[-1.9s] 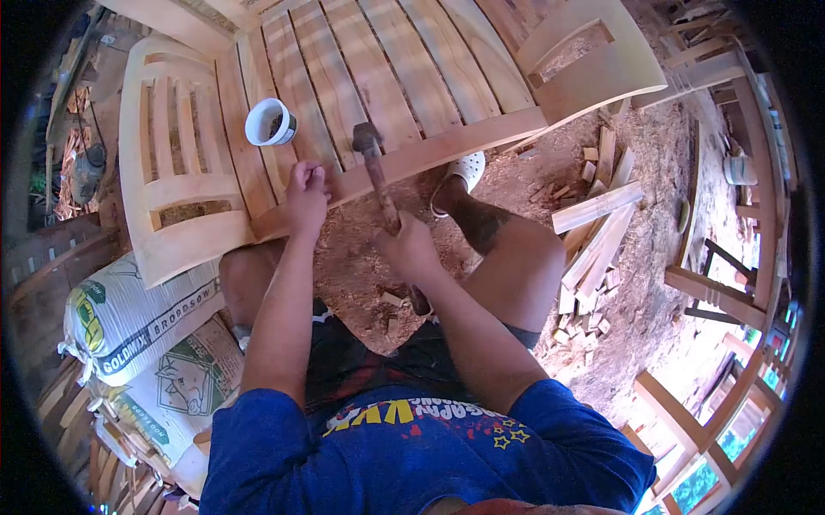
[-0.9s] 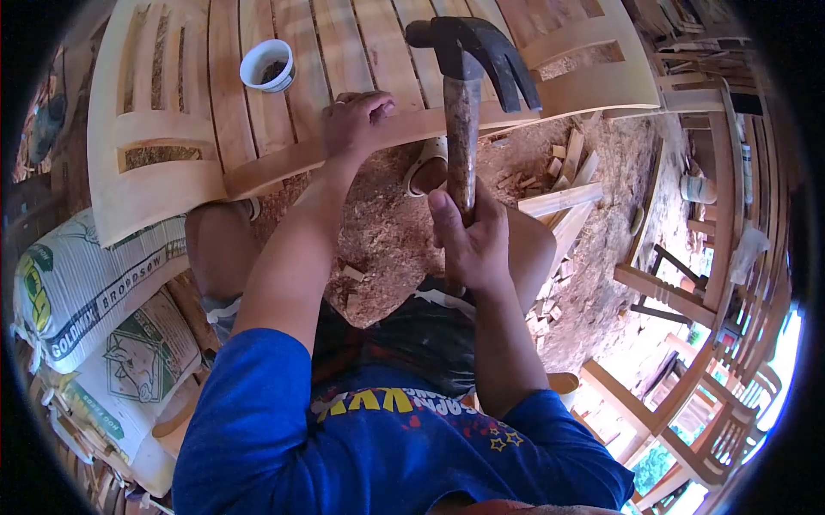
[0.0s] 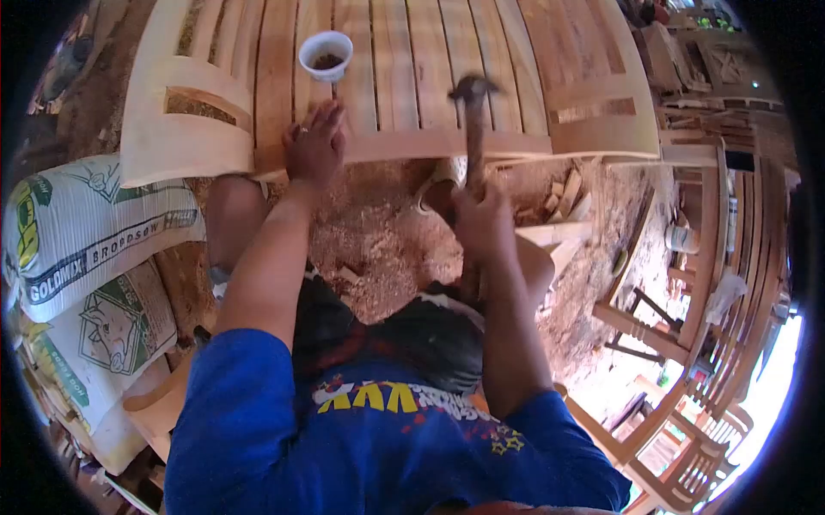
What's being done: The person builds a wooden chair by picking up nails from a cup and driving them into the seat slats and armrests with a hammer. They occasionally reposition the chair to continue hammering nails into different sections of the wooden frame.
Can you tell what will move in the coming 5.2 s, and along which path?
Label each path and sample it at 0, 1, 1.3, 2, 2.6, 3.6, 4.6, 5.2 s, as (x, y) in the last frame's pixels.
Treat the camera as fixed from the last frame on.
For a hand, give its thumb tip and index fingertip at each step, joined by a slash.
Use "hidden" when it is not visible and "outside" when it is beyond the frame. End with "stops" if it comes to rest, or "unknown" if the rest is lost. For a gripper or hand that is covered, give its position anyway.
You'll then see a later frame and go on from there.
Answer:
claw hammer with wooden handle: (474, 148) (450, 173) (569, 133) (458, 160) (470, 167) (454, 162) (583, 165) (528, 171)
left hand: (336, 129)/(339, 107) (338, 130)/(342, 110) (338, 129)/(343, 109) (339, 130)/(343, 108) (339, 129)/(344, 109) (310, 59)/(306, 56) (475, 111)/(477, 105) (469, 119)/(475, 116)
right hand: (457, 188)/(468, 196) (450, 195)/(454, 201) (470, 165)/(472, 175) (445, 197)/(456, 199) (462, 199)/(466, 205) (437, 197)/(445, 200) (544, 195)/(542, 203) (507, 204)/(508, 214)

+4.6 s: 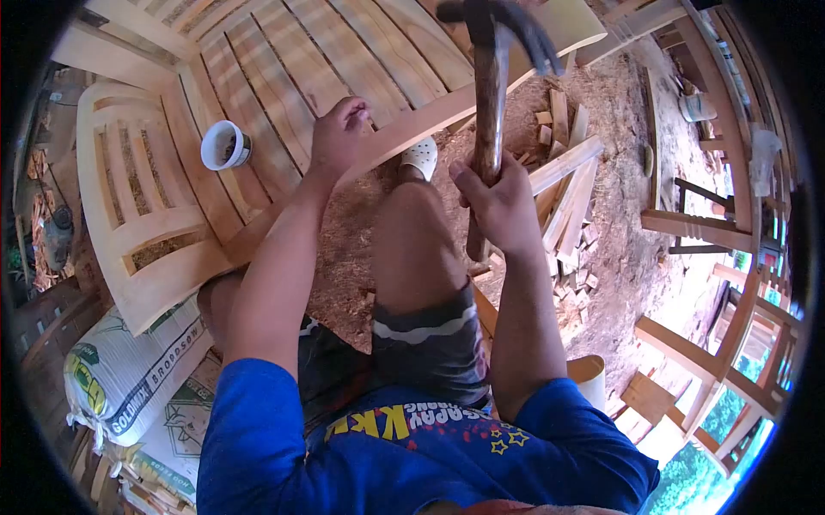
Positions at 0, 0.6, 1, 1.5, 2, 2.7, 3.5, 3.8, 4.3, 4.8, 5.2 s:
claw hammer with wooden handle: (490, 103) (441, 144) (424, 133) (491, 80) (572, 57) (411, 156) (439, 102) (416, 121) (442, 134) (432, 147) (434, 145)
left hand: (366, 111)/(367, 102) (374, 117)/(378, 111) (373, 120)/(377, 111) (331, 132)/(334, 116) (281, 179)/(281, 156) (279, 178)/(282, 159) (280, 179)/(282, 157) (279, 181)/(281, 158) (280, 176)/(281, 156) (279, 179)/(280, 156) (217, 161)/(212, 153)
right hand: (455, 169)/(466, 175) (431, 195)/(444, 202) (413, 180)/(434, 186) (402, 154)/(416, 155) (421, 58)/(428, 83) (419, 178)/(434, 181) (404, 156)/(414, 156) (406, 166)/(423, 169) (443, 162)/(449, 166) (434, 175)/(443, 174) (432, 181)/(440, 175)

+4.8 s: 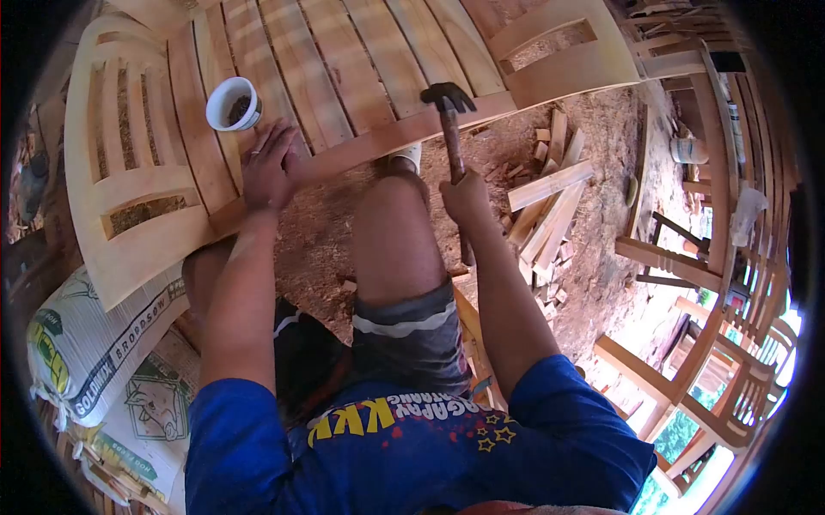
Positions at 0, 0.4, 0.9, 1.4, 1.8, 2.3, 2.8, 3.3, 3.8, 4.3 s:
claw hammer with wooden handle: (452, 148) (451, 145) (445, 145) (469, 151) (495, 154) (494, 151) (486, 129) (523, 110) (669, 197) (655, 155)
left hand: (287, 151)/(294, 128) (226, 120)/(222, 111) (235, 98)/(229, 96) (258, 86)/(249, 85) (442, 82)/(444, 75) (447, 93)/(451, 85) (444, 93)/(447, 87) (343, 122)/(342, 95) (320, 134)/(317, 106) (319, 132)/(317, 105)
right hand: (449, 176)/(457, 176) (444, 181)/(451, 176) (438, 177)/(450, 174) (453, 181)/(459, 187) (472, 180)/(478, 186) (470, 180)/(476, 191) (479, 159)/(491, 172) (494, 145)/(505, 152) (569, 139)/(582, 137) (547, 120)/(548, 124)

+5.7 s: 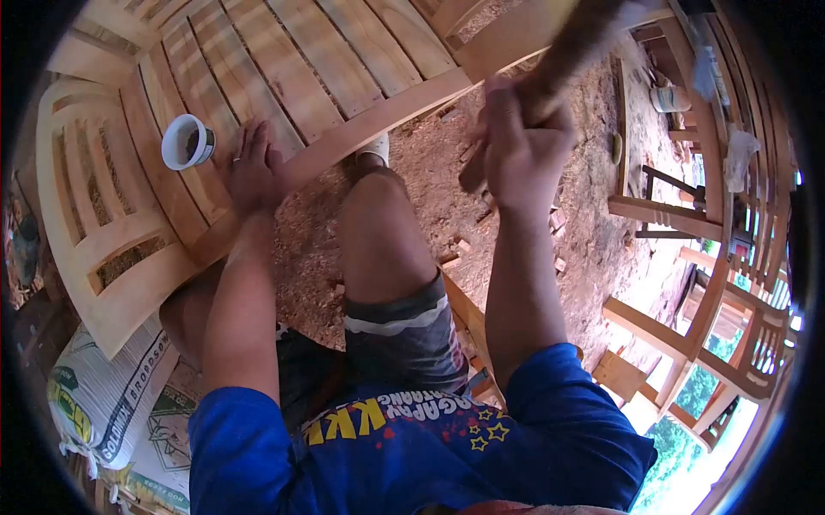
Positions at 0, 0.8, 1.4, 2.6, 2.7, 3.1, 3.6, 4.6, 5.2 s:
claw hammer with wooden handle: (561, 64) (448, 111) (431, 130) (464, 149) (475, 138) (476, 116) (480, 112) (499, 90) (585, 61)
left hand: (270, 149)/(263, 123) (269, 151)/(263, 125) (183, 144)/(180, 141) (416, 62)/(415, 58) (425, 62)/(426, 58) (430, 64)/(430, 60) (423, 60)/(425, 53) (429, 65)/(428, 60) (408, 77)/(413, 63)
right hand: (495, 78)/(498, 95) (436, 150)/(448, 139) (425, 166)/(431, 156) (446, 179)/(452, 188) (453, 168)/(459, 178) (457, 146)/(463, 155) (459, 145)/(465, 156) (476, 125)/(483, 144) (527, 87)/(536, 100)

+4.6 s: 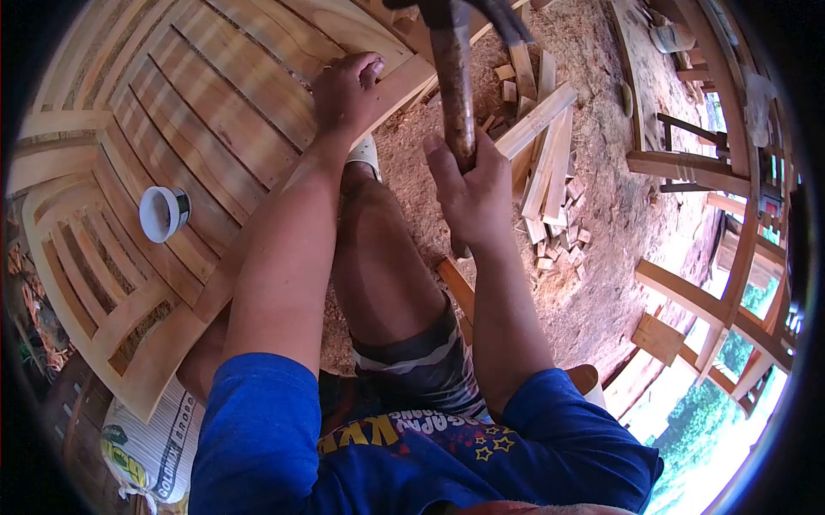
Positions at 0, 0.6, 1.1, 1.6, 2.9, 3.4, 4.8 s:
claw hammer with wooden handle: (455, 84) (556, 26) (635, 38) (521, 24) (427, 105) (461, 79) (337, 255)
left hand: (376, 64)/(375, 58) (354, 86)/(355, 69) (272, 166)/(259, 139) (270, 165)/(259, 138) (267, 160)/(257, 134) (271, 168)/(260, 141) (280, 242)/(268, 215)
right hand: (431, 141)/(450, 159) (464, 95)/(489, 106) (496, 73)/(500, 94) (437, 70)/(459, 89) (424, 153)/(438, 147) (439, 118)/(448, 124) (312, 309)/(320, 313)

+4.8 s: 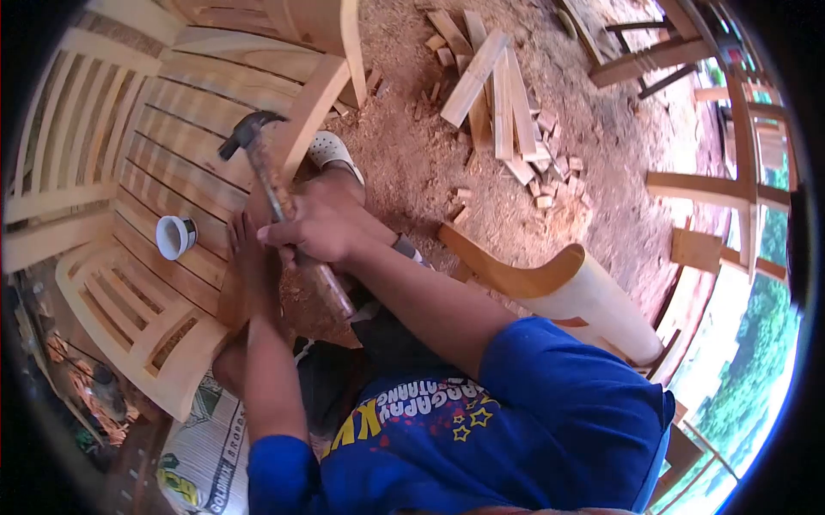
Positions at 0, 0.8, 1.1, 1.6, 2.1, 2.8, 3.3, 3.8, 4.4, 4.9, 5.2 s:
claw hammer with wooden handle: (273, 191) (257, 187) (256, 186) (235, 183) (244, 202) (273, 174) (282, 162) (283, 47) (295, 64) (240, 30) (235, 26)
left hand: (267, 231)/(251, 211) (214, 286)/(205, 282) (161, 269)/(158, 270) (179, 241)/(176, 239) (165, 261)/(163, 255) (292, 266)/(295, 258) (245, 215)/(247, 207) (211, 96)/(210, 93) (220, 45)/(222, 42) stops
right hand: (264, 235)/(273, 241) (268, 250)/(275, 230) (267, 243)/(279, 223) (246, 238)/(265, 225) (262, 251)/(281, 238) (275, 222)/(287, 218) (280, 205)/(292, 204) (293, 90)/(313, 89) (302, 101)/(320, 100) (233, 57)/(255, 53) (236, 49)/(258, 41)

